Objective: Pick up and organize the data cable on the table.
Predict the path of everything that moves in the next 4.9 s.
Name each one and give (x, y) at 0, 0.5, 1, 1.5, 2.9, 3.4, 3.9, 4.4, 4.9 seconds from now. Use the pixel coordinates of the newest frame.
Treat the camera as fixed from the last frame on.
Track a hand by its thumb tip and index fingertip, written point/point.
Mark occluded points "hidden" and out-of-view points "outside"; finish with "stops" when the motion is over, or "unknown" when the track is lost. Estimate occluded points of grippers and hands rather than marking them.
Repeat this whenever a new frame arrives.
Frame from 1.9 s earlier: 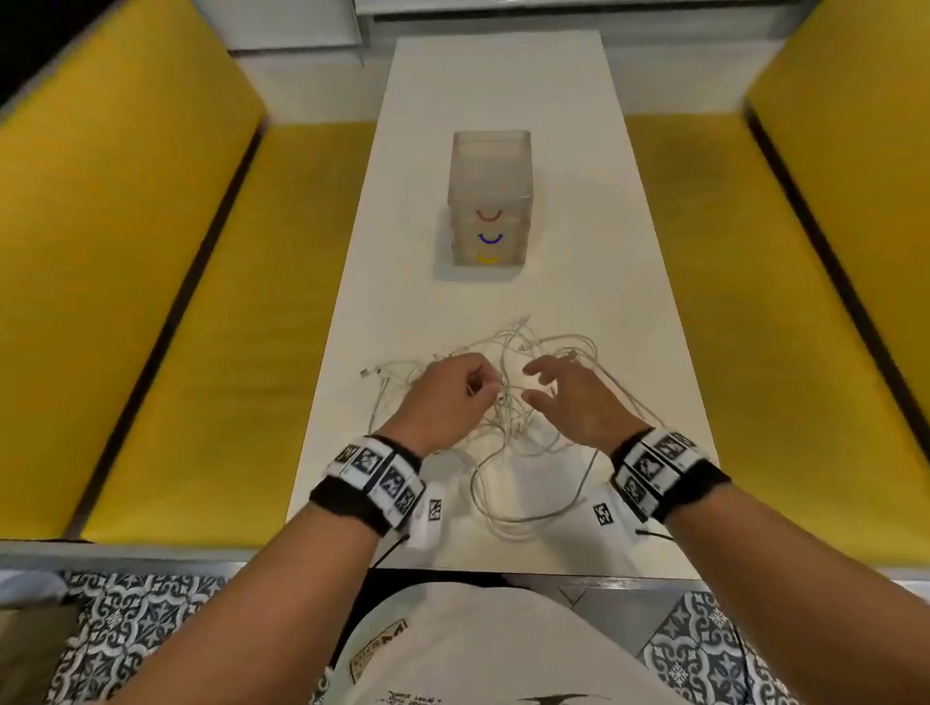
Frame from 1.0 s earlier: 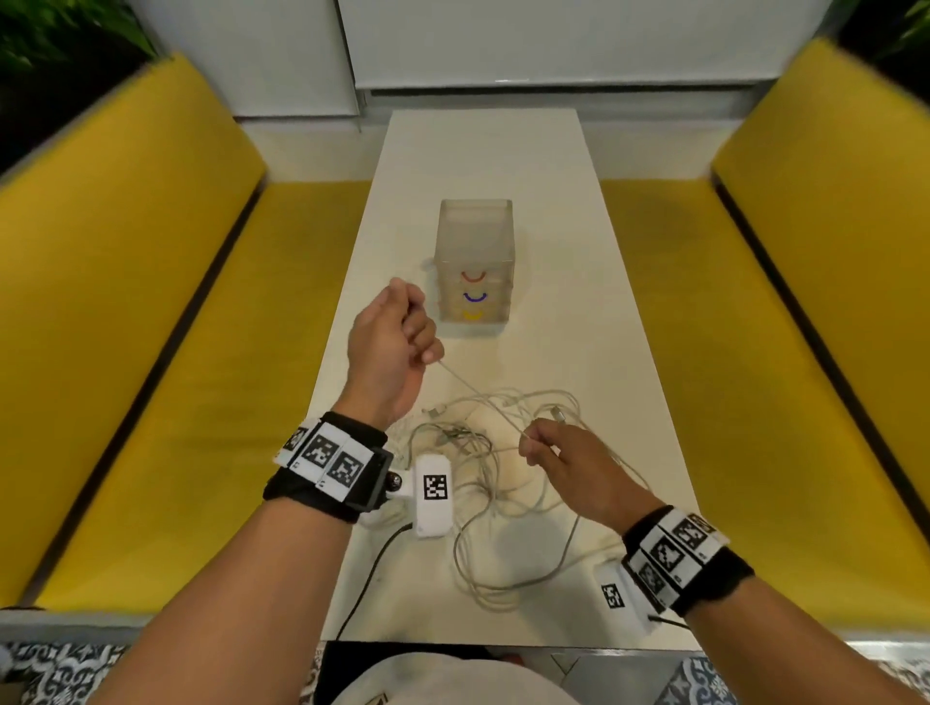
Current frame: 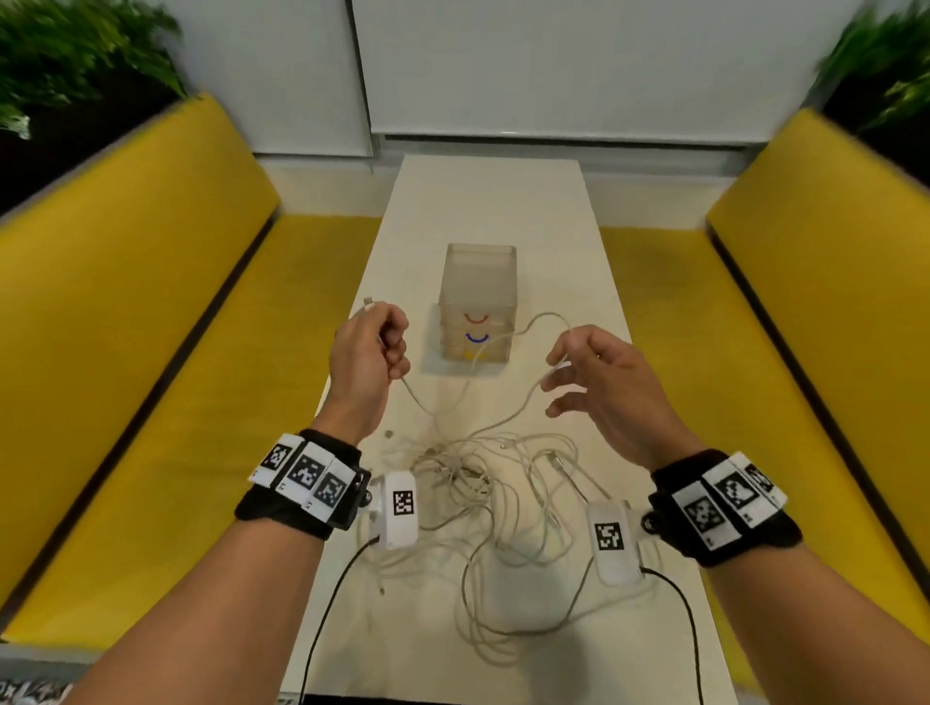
bundle of white data cables: (491, 491) (481, 491) (471, 492) (470, 471) (496, 489) (496, 493) (500, 518) stops
left hand: (386, 316)/(399, 330) (490, 361)/(475, 386) (450, 253)/(467, 286) (370, 218)/(394, 240) (419, 354)/(450, 363) (425, 361)/(454, 387) (476, 371)/(501, 394) (328, 301)/(353, 325) (531, 382)/(503, 417)
right hand: (567, 340)/(558, 362) (509, 353)/(494, 336) (448, 426)/(457, 405) (489, 348)/(475, 369) (588, 488)/(590, 495) (553, 451)/(553, 463) (486, 411)/(487, 431) (553, 505)/(584, 540) (522, 386)/(508, 412)

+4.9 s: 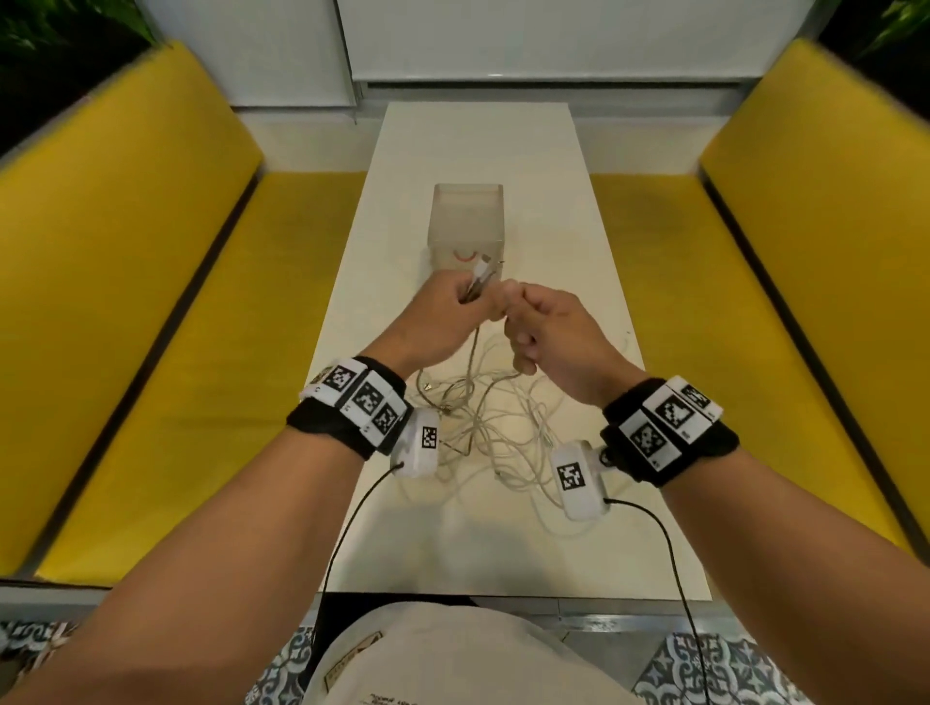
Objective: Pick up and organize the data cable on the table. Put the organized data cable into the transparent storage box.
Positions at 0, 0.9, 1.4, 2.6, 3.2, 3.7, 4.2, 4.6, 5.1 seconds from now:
bundle of white data cables: (488, 410) (464, 397) (472, 383) (473, 403) (478, 401) (477, 391) (471, 385) (484, 385) (484, 402)
left hand: (513, 289)/(488, 324) (341, 162)/(374, 177) (410, 224)/(397, 216) (417, 220)/(422, 261) (402, 271)/(411, 275) (411, 286)/(416, 292) (422, 290)/(423, 296) (465, 289)/(481, 297) (442, 296)/(461, 315)
right hand: (505, 294)/(492, 320) (502, 359)/(490, 372) (496, 305)/(474, 318) (527, 365)/(511, 376) (528, 399)/(510, 394) (514, 424)/(503, 411) (508, 352)/(502, 356) (482, 300)/(475, 305) (476, 356)/(471, 363)

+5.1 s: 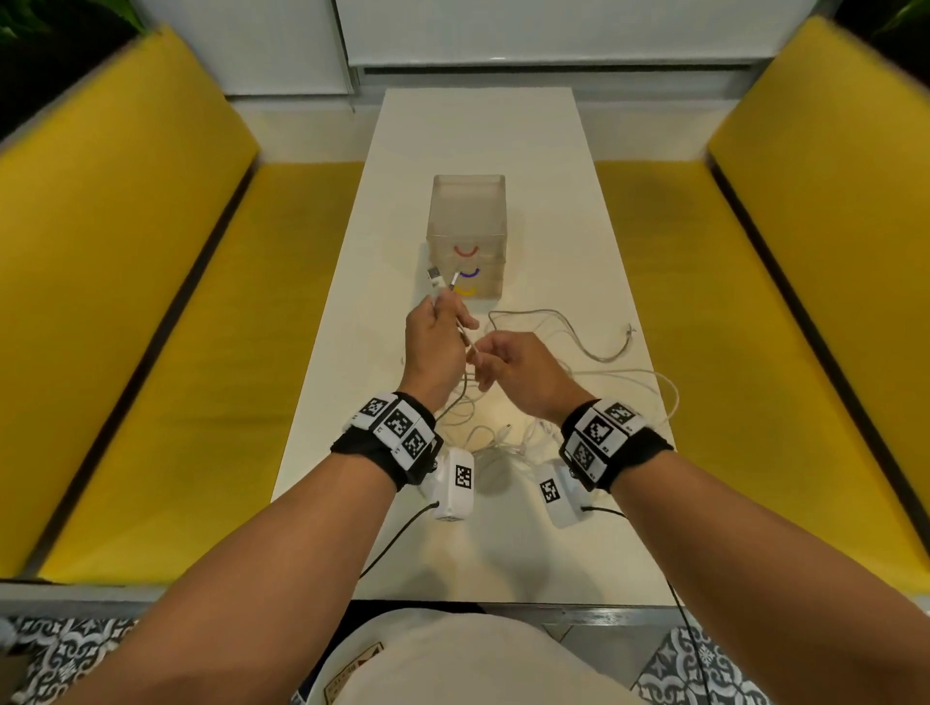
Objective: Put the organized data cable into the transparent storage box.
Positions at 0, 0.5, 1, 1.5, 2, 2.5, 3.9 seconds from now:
bundle of white data cables: (487, 407) (485, 398) (489, 404) (500, 390) (491, 395) (510, 393) (493, 399)
left hand: (442, 297)/(462, 317) (414, 238)/(423, 269) (492, 298)/(483, 321) (476, 247)/(477, 272) (497, 307)/(477, 330) (487, 242)/(479, 271) (438, 287)/(429, 297)
right hand: (478, 358)/(473, 366) (514, 395)/(508, 413) (488, 361)/(485, 373) (483, 406)/(470, 425) (501, 346)/(490, 371) (504, 433)/(493, 455) (519, 394)/(514, 398)

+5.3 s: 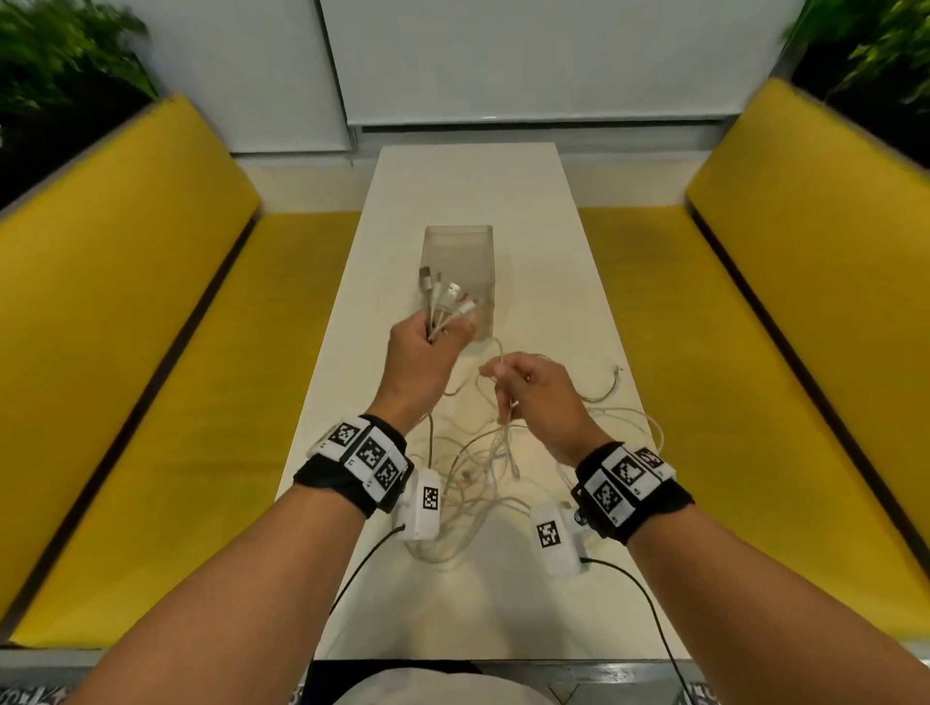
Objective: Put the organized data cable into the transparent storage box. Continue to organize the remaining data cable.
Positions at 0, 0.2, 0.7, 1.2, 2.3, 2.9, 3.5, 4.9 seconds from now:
bundle of white data cables: (482, 443) (484, 445) (484, 422) (496, 436) (503, 439) (499, 431) (481, 435) (495, 434)
left hand: (474, 314)/(469, 338) (492, 311)/(476, 344) (435, 274)/(442, 304) (387, 315)/(378, 327) (384, 315)/(390, 332) (393, 321)/(394, 339) (439, 326)/(453, 344) (370, 255)/(389, 301)
right hand: (498, 364)/(484, 379) (481, 328)/(480, 365) (488, 419)/(481, 440) (559, 403)/(565, 367) (454, 559)/(448, 547) (453, 520)/(428, 500) (485, 339)/(475, 344) (570, 225)/(544, 222)

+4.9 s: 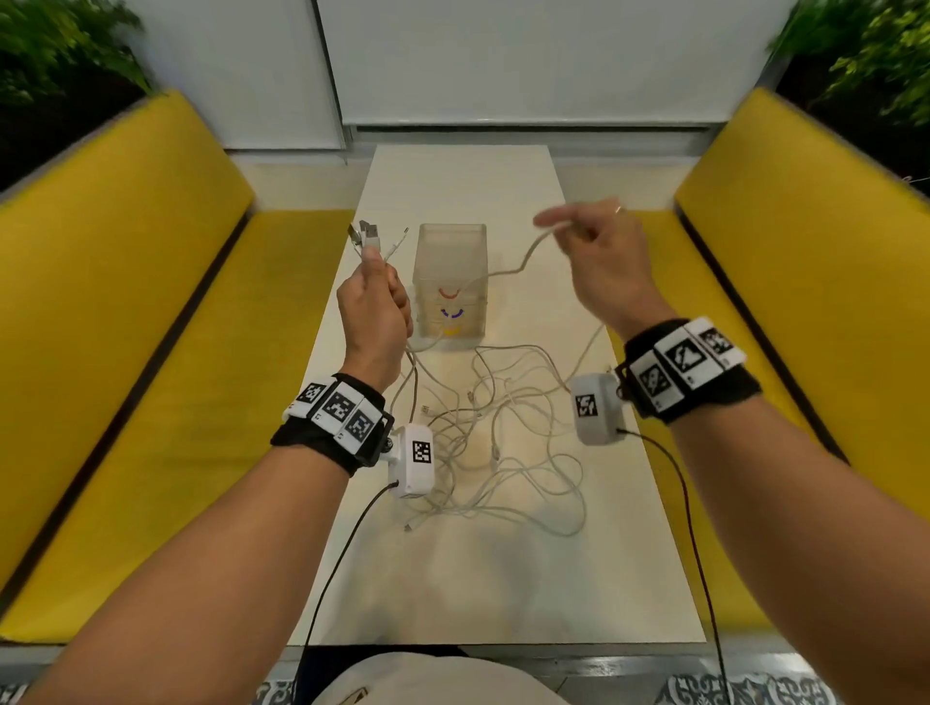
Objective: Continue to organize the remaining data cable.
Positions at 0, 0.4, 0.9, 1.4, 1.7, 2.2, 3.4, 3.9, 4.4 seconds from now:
bundle of white data cables: (487, 422) (485, 415) (486, 418) (457, 399) (473, 399) (476, 401) (478, 384) (482, 392) (493, 401)
left hand: (367, 247)/(386, 292) (355, 253)/(369, 303) (361, 277)/(363, 297) (357, 280)/(358, 299) (373, 275)/(371, 295) (441, 290)/(435, 310) (408, 234)/(433, 264) (366, 186)/(388, 231) (503, 264)/(491, 300)
right hand: (560, 222)/(536, 218) (547, 369)/(546, 324) (454, 533)/(428, 507) (481, 387)/(478, 392) (491, 347)/(487, 353) (477, 321)/(467, 311) (472, 386)/(468, 394) (507, 405)/(506, 435) (491, 302)/(487, 330)

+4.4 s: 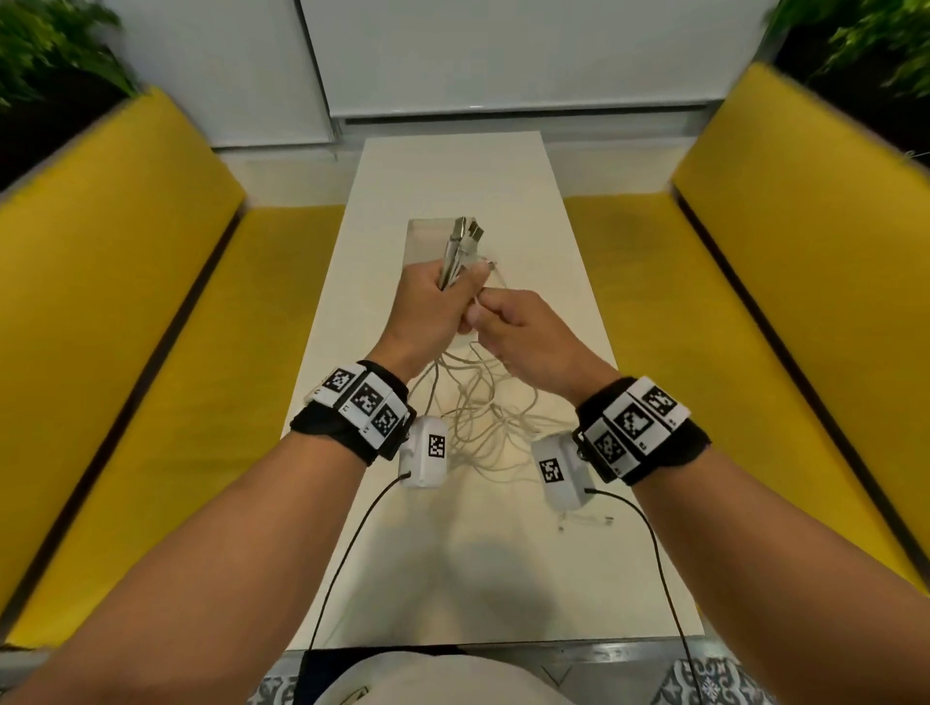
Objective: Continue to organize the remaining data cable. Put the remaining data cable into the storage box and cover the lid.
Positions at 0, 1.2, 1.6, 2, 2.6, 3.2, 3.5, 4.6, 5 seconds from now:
bundle of white data cables: (480, 404) (477, 404) (467, 408) (477, 399) (476, 415) (465, 396) (472, 362) (470, 388) (487, 403)
left hand: (485, 264)/(474, 302) (442, 261)/(416, 290) (491, 297)/(474, 327) (447, 264)/(454, 278) (435, 221)/(416, 260) (429, 233)/(395, 250) (357, 182)/(311, 215) (383, 252)/(349, 280) (412, 307)/(389, 323)
right hand: (474, 303)/(472, 332) (561, 352)/(539, 395) (494, 348)/(498, 385) (496, 353)/(493, 373) (549, 394)/(550, 360) (422, 369)/(425, 372) (476, 373)/(487, 398) (497, 457)/(519, 371) (567, 545)/(574, 521)

